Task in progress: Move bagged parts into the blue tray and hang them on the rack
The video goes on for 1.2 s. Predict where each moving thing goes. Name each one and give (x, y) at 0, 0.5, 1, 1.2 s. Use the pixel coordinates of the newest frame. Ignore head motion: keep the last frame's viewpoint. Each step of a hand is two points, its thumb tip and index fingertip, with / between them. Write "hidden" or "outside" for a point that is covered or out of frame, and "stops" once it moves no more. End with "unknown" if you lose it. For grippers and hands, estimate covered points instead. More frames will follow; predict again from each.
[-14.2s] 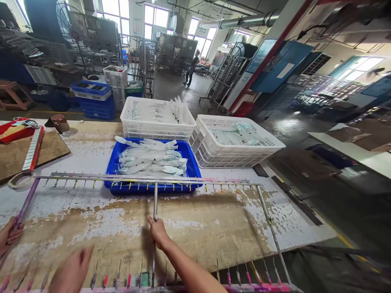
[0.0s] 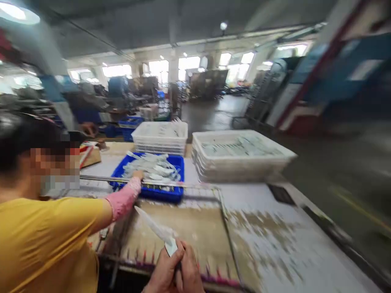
long white bagged part: (160, 231) (175, 225) (193, 223) (197, 222)
left hand: (181, 247)/(183, 247) (205, 252)/(199, 250) (217, 238)/(211, 241) (220, 237)/(215, 244)

